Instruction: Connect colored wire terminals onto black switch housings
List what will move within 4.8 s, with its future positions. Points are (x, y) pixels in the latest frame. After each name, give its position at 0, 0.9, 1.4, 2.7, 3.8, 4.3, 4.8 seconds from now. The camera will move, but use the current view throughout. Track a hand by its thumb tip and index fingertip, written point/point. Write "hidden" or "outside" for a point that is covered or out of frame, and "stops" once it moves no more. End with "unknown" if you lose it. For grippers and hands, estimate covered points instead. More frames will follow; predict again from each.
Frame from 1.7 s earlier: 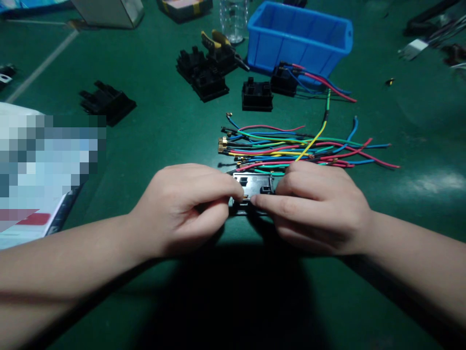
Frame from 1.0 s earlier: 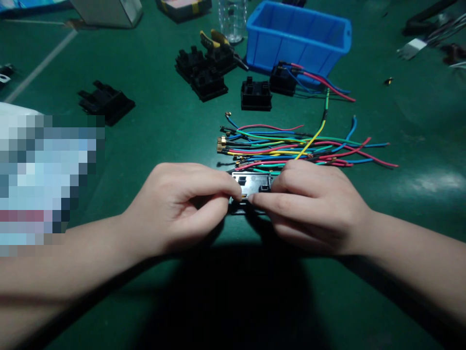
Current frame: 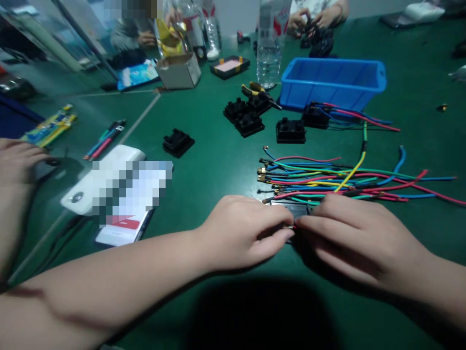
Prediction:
black switch housing with short red wire: (294, 220) (291, 221) (280, 224) (281, 229) (284, 233) (285, 233) (287, 230)
left hand: (289, 233)/(287, 229) (290, 231)/(282, 235) (291, 228)/(282, 214) (295, 232)/(274, 223) (291, 230)/(270, 224) (280, 216)/(278, 217) (275, 219)/(278, 217)
right hand: (311, 235)/(297, 231) (306, 235)/(289, 224) (307, 231)/(282, 223) (301, 240)/(285, 230) (300, 247)/(297, 239) (299, 245)/(302, 238) (300, 243)/(306, 237)

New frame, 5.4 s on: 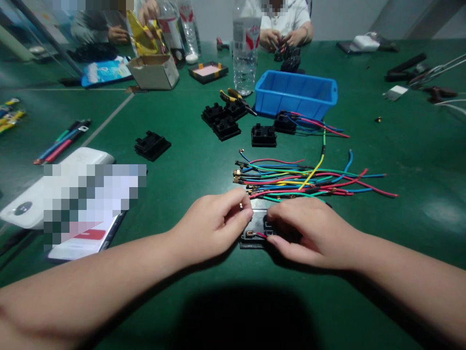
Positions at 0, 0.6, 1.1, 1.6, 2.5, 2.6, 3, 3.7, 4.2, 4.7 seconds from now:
long red wire with brass terminal: (310, 190) (310, 190) (310, 190) (310, 190) (310, 190) (309, 190) (317, 182) (303, 186) stops
left hand: (251, 211)/(244, 222) (253, 213)/(250, 217) (251, 206)/(247, 167) (243, 193)/(247, 177) (247, 188)/(248, 196) (249, 192)/(250, 202) (248, 194)/(248, 204) (238, 191)/(248, 165) (244, 200)/(249, 198) (245, 201)/(252, 200)
right hand: (269, 239)/(272, 232) (268, 239)/(266, 232) (269, 239)/(267, 233) (268, 238)/(266, 230) (267, 237)/(261, 229) (267, 236)/(258, 224) (266, 237)/(258, 222) (268, 237)/(256, 225) (280, 202)/(277, 203) (279, 202)/(269, 189)

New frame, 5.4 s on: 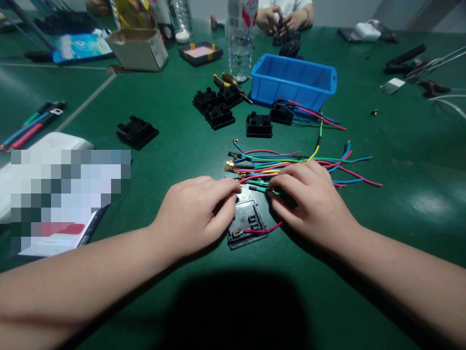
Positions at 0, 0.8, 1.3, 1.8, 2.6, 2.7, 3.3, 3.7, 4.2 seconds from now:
long red wire with brass terminal: (297, 173) (297, 173) (297, 173) (301, 177) (293, 171) (289, 170) (300, 172) (326, 196) (305, 211)
left hand: (234, 196)/(238, 195) (221, 193)/(231, 185) (231, 193)/(236, 188) (230, 191)/(236, 187) (226, 196)/(227, 191) (223, 195)/(225, 192) (213, 200)/(229, 197) (212, 209)/(231, 201) (219, 219)/(248, 221)
right hand: (272, 194)/(270, 190) (274, 194)/(273, 195) (278, 200)/(262, 186) (270, 203)/(261, 201) (275, 205)/(258, 198) (276, 205)/(258, 189) (285, 207)/(268, 171) (286, 217)/(271, 204) (273, 221)/(277, 218)

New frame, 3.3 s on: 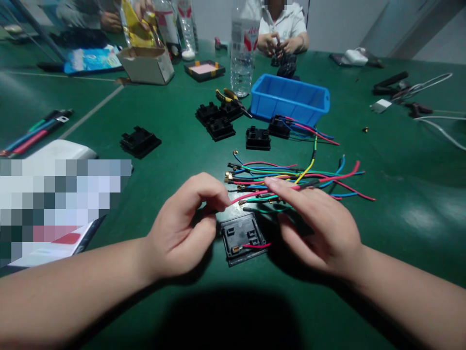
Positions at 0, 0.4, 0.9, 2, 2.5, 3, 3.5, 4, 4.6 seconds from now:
black switch housing with short red wire: (243, 240) (243, 240) (243, 240) (246, 236) (244, 236) (240, 231) (241, 231) stops
long red wire with brass terminal: (299, 188) (322, 212) (304, 226) (312, 203) (316, 207) (313, 209) (313, 215) (321, 224) (321, 225)
left hand: (215, 213)/(231, 210) (213, 221)/(233, 215) (220, 232)/(249, 235) (250, 241)/(240, 217) (250, 242)/(241, 224) (242, 233)/(242, 218) (242, 217)/(245, 218) (244, 219)/(248, 221) (245, 222)/(248, 223)
right hand: (284, 220)/(269, 186) (285, 231)/(271, 218) (273, 234)/(276, 231) (287, 212)/(276, 207) (288, 214)/(279, 213) (282, 214)/(277, 217) (278, 221)/(276, 224) (273, 233)/(265, 226) (274, 234)/(267, 232)

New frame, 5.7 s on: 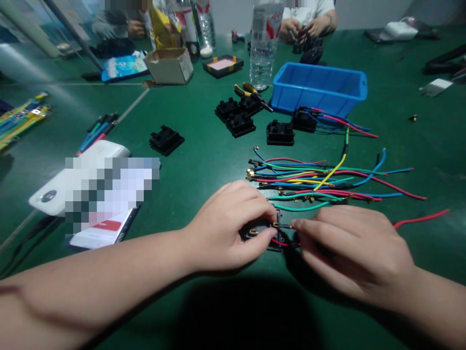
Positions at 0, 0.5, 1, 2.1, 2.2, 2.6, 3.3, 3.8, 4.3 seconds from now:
black switch housing with short red wire: (264, 233) (263, 230) (267, 228) (272, 229) stops
left hand: (272, 229)/(273, 226) (272, 223)/(272, 225) (268, 221)/(273, 224) (260, 232)/(274, 224) (261, 232)/(275, 224) (262, 232)/(275, 224) (261, 231)/(275, 224) stops
right hand: (302, 238)/(295, 236) (301, 236)/(293, 233) (300, 235)/(287, 231) (304, 232)/(295, 235) (302, 233)/(294, 234) (302, 231)/(295, 231) stops

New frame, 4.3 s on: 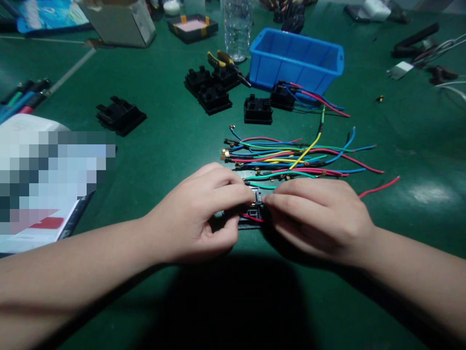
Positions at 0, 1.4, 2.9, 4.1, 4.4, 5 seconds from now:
right hand: (273, 210)/(267, 210) (272, 211)/(263, 212) (271, 210)/(263, 212) (270, 214)/(258, 213) (268, 213)/(256, 209) (271, 209)/(266, 207)

